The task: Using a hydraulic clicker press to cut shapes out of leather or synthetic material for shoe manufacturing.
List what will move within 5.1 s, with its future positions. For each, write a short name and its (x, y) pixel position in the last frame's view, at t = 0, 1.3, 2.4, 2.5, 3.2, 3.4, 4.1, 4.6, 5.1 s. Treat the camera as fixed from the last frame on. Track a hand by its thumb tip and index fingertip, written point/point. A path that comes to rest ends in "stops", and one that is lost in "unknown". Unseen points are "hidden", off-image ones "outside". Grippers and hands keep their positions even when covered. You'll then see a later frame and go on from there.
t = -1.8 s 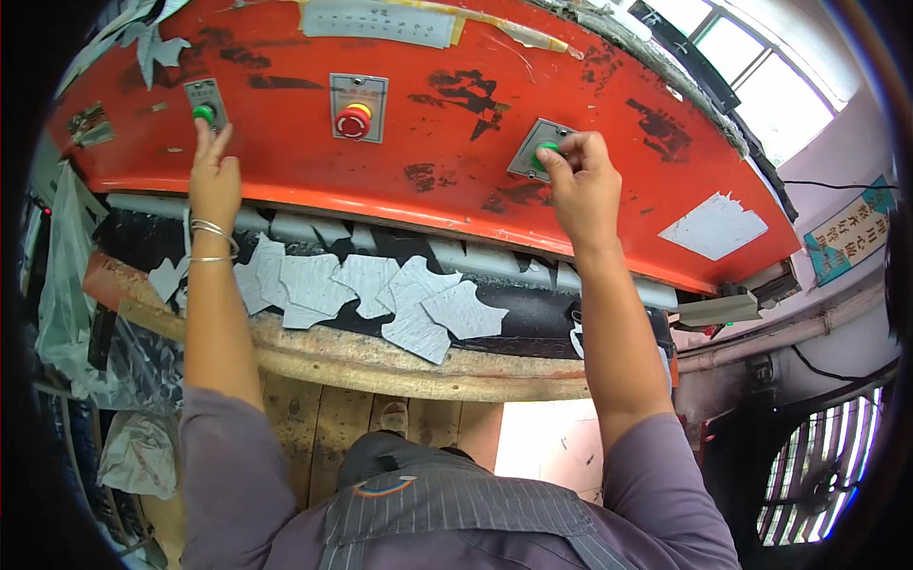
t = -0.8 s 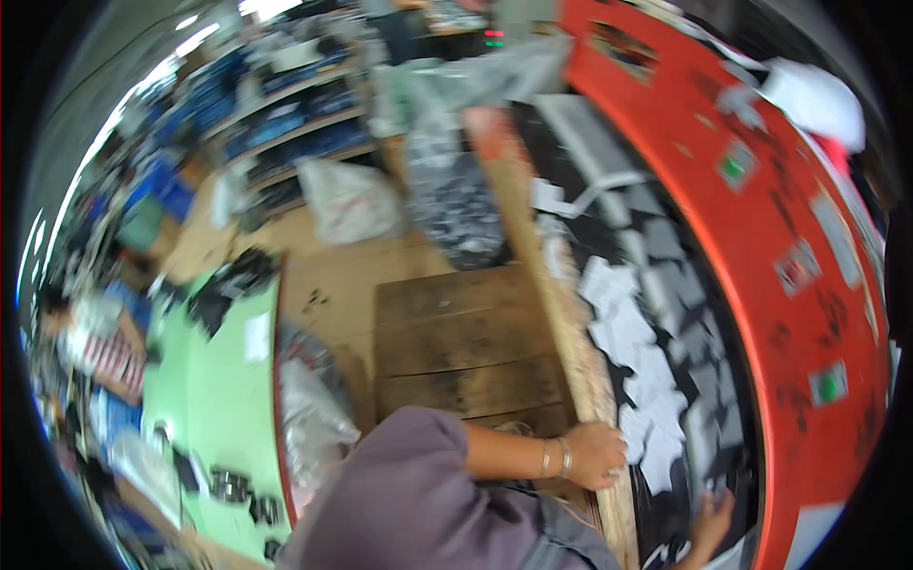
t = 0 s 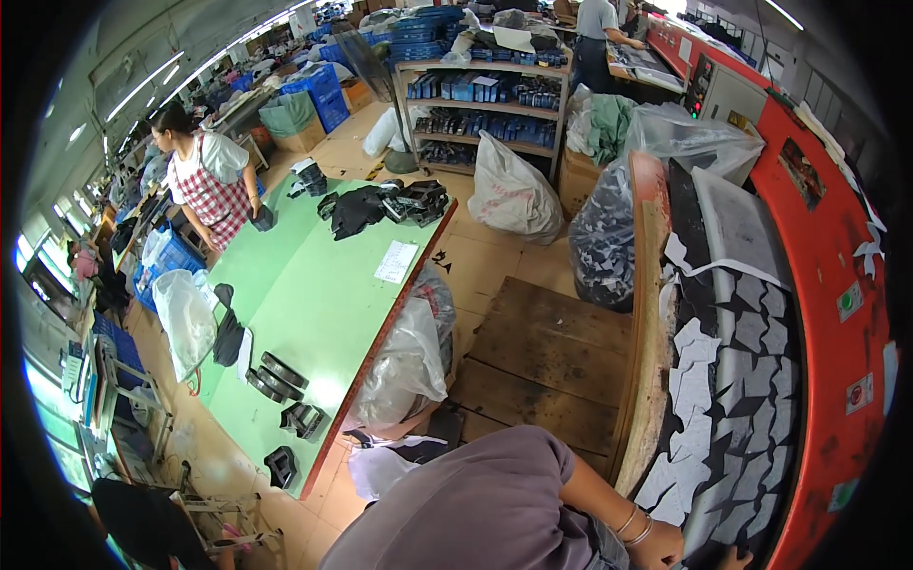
metal cutting die: hidden (724, 563) (758, 526) (759, 526) hidden hidden (754, 536) (769, 526) (694, 554)
left hand: outside (751, 493)/(763, 489) (748, 510)/(770, 496) (759, 498)/(779, 484) (794, 334)/(804, 324) (681, 468)/(681, 467) (651, 505)/(646, 498) (674, 556)/(671, 555) (689, 552)/(705, 546)
right hand: (718, 549)/(721, 562) (690, 568)/outside (738, 534)/(744, 546) (738, 536)/(750, 545) (782, 484)/(780, 499) (660, 500)/(674, 506) (733, 542)/(747, 554) (766, 518)/(769, 533) (699, 555)/(700, 550)

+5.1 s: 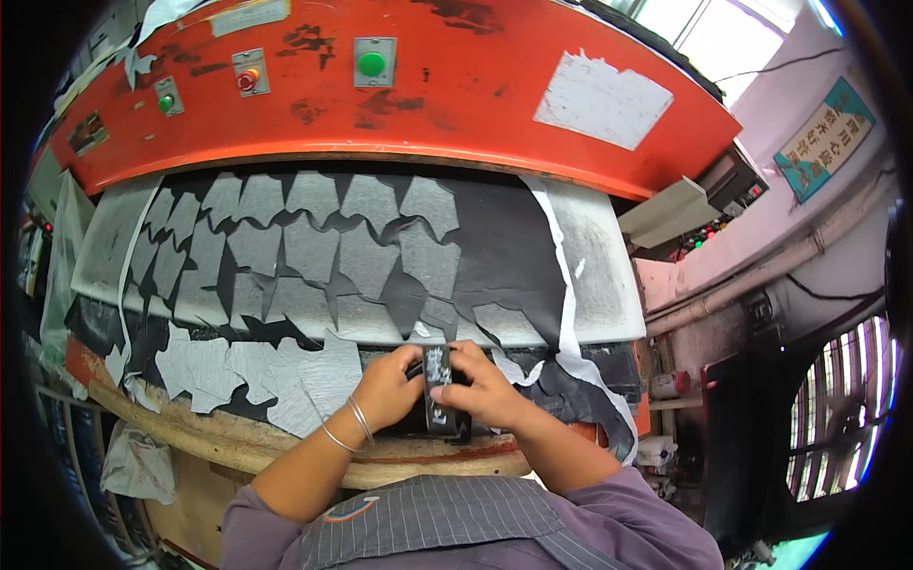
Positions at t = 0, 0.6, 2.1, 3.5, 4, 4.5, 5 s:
metal cutting die: (439, 388) (497, 250) (489, 260) (489, 260) (491, 240) (511, 315) (490, 214)
black cut leather piece: (414, 406) (375, 406) stops
grey-backed cut leather piece: hidden hidden hidden hidden hidden (505, 374) (445, 390)
left hand: (438, 389)/(433, 348) (446, 321)/(440, 283) (428, 277)/(421, 236) (407, 466)/(399, 462) (461, 309)/(460, 279) (484, 368)/(474, 366) (450, 247)/(437, 208)
right hand: (435, 399)/(435, 371) (512, 302)/(508, 297) (500, 310)/(515, 258) (450, 476)/(449, 453) (478, 260)/(491, 233) (528, 353)/(524, 317) (510, 257)/(501, 221)

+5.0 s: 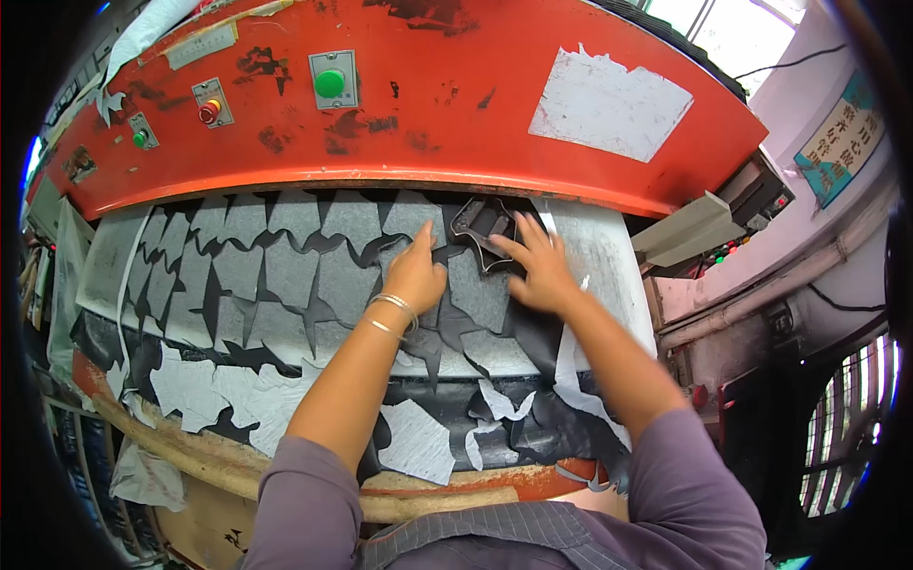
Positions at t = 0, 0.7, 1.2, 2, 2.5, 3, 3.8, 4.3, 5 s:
metal cutting die: (485, 231) (492, 231) hidden hidden (517, 237) (500, 205) (540, 307) (545, 308) (551, 315)
left hand: (437, 269)/(425, 225) (454, 259)/(439, 218) (256, 211)/(247, 187) (370, 513)/(368, 503) (380, 493)/(371, 492) (476, 412)/(472, 411) (453, 453)/(439, 426) (504, 349)/(491, 293) (506, 323)/(496, 263)
right hand: (506, 280)/(496, 240) (502, 268)/(518, 240) (454, 285)/(493, 229) (409, 527)/(407, 500) (440, 451)/(443, 420) (495, 238)/(504, 216) (529, 346)/(544, 321) (532, 366)/(587, 320) (546, 292)/(532, 273)

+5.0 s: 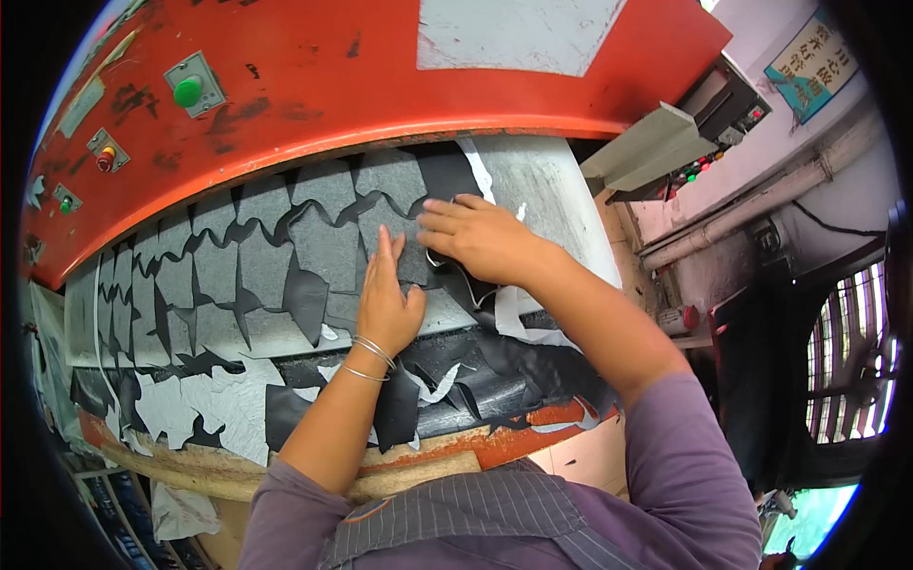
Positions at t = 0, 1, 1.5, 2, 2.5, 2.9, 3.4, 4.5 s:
metal cutting die: (464, 268) (462, 252) (463, 247) (465, 246) (487, 280) stops
pile of grey cut pieces: (207, 405) (207, 405) (207, 405) (207, 405) (207, 405) (207, 405) (207, 405) (185, 425)
black cut leather piece: (397, 409) (397, 409) (397, 409) (397, 409) (397, 409) (330, 449) (307, 475) hidden
left hand: (412, 288)/(382, 226) (413, 301)/(397, 240) (418, 288)/(408, 226) (418, 294)/(414, 234) (374, 332)/(362, 288) (332, 455)/(277, 425) (149, 438)/(145, 432) (90, 450)/(89, 435)
right hand: (448, 244)/(427, 226) (468, 319)/(511, 231) (475, 297)/(522, 210) (494, 278)/(506, 199) (509, 283)/(520, 216) (426, 492)/(387, 429) (376, 507)/(377, 499) (186, 451)/(204, 410)

